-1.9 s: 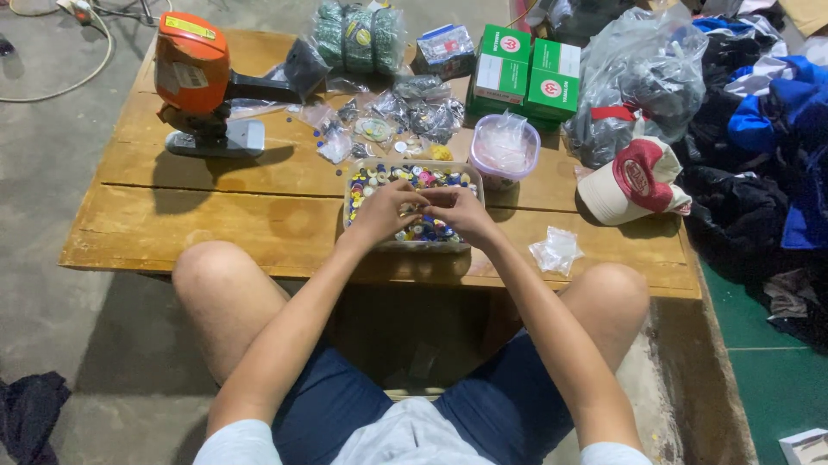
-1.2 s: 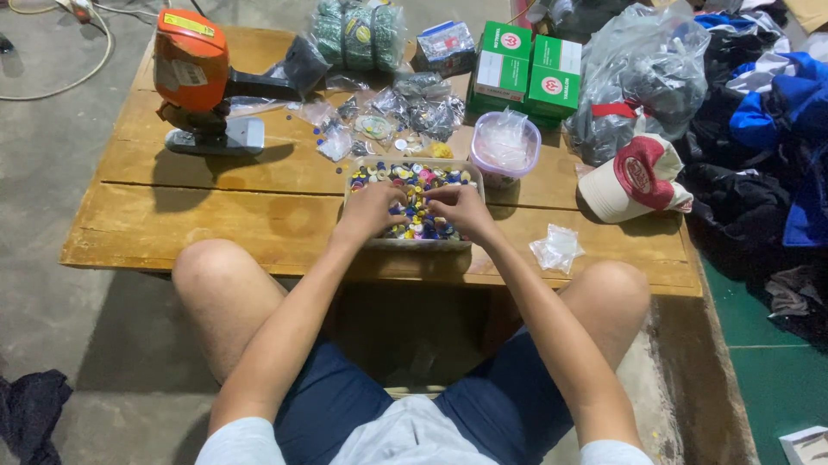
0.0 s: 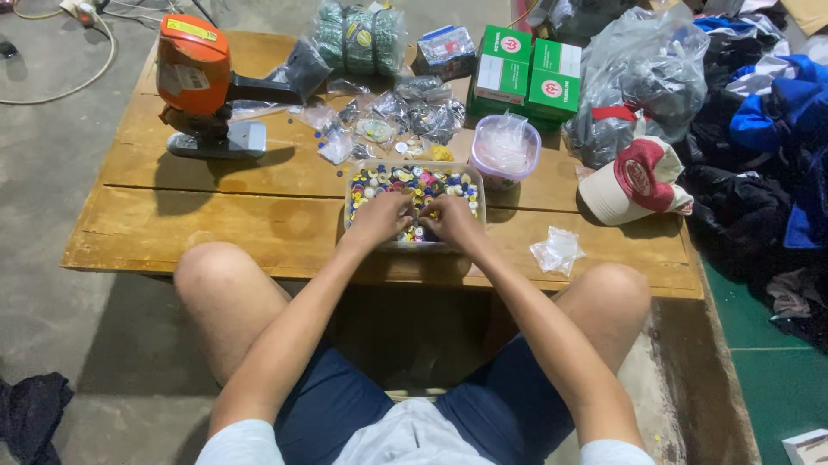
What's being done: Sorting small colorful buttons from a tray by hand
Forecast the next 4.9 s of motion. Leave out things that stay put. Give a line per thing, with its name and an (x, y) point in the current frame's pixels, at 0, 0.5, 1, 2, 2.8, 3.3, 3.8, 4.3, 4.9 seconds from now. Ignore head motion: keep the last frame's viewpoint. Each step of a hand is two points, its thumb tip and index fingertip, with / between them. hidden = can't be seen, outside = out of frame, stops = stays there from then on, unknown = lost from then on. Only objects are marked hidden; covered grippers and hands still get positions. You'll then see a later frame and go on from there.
small clear bag of yellow buttons: (408, 211) (410, 209) (403, 200) (404, 194) (410, 199) (405, 195) (404, 206) stops
left hand: (411, 222)/(414, 210) (415, 220)/(415, 214) (419, 200)/(417, 197) (418, 202)/(412, 180) (427, 226)/(427, 176) (420, 200)/(412, 191) (411, 213)/(407, 203) (418, 204)/(417, 195) (411, 218)/(412, 204)
right hand: (421, 222)/(418, 217) (420, 219)/(417, 213) (417, 207)/(418, 195) (444, 200)/(427, 184) (414, 209)/(407, 191) (431, 182)/(435, 179) (422, 211)/(421, 206) (419, 208)/(415, 199) (425, 216)/(422, 210)

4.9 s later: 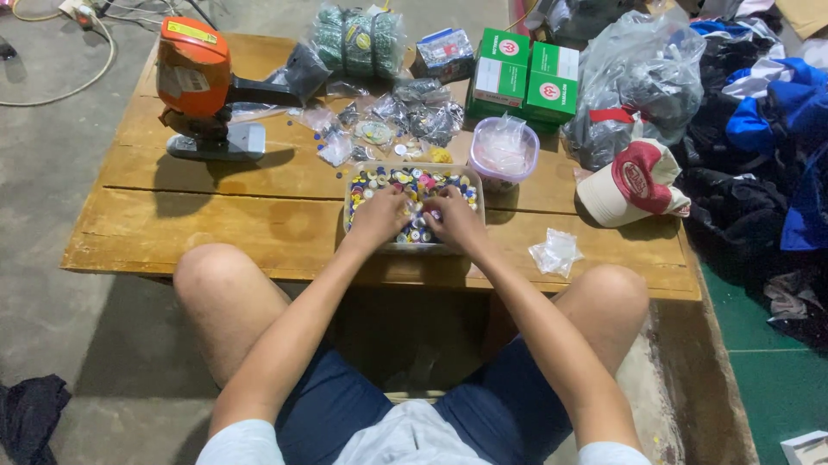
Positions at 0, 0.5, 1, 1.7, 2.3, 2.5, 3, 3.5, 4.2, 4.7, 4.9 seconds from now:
left hand: (410, 221)/(410, 207) (411, 221)/(411, 208) (403, 204)/(404, 198) (411, 205)/(415, 194) (418, 220)/(411, 204) (416, 217)/(413, 204) (414, 203)/(412, 192) (402, 207)/(401, 194) (419, 211)/(414, 197) (418, 226)/(420, 205) (425, 225)/(421, 205)
right hand: (424, 219)/(421, 213) (422, 217)/(421, 209) (438, 213)/(437, 205) (431, 206)/(423, 196) (427, 219)/(424, 208) (424, 219)/(421, 208) (423, 203)/(422, 192) (436, 226)/(433, 221) (417, 213)/(417, 210) (417, 200)/(415, 193) (420, 200)/(412, 194)

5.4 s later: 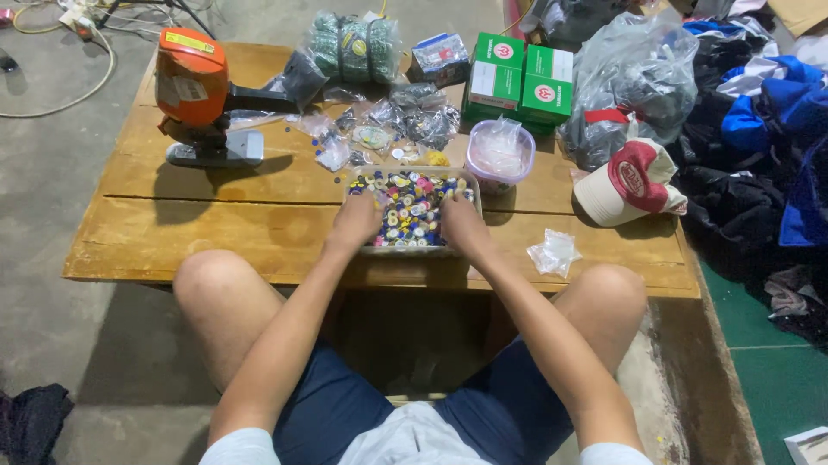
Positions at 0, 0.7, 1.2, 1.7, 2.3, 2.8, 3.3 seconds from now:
small clear bag of yellow buttons: (379, 201) (398, 199) (396, 196) (398, 197) (410, 214) stops
left hand: (388, 213)/(376, 212) (415, 199)/(407, 199) (414, 203)/(404, 188) (397, 204)/(405, 189) (417, 226)/(424, 203) (409, 226)/(405, 216) (409, 227)/(406, 217)
right hand: (442, 219)/(442, 212) (426, 207)/(414, 198) (418, 205)/(419, 195) (439, 213)/(432, 206) (441, 221)/(440, 217) (441, 220)/(432, 211) (428, 225)/(427, 224)

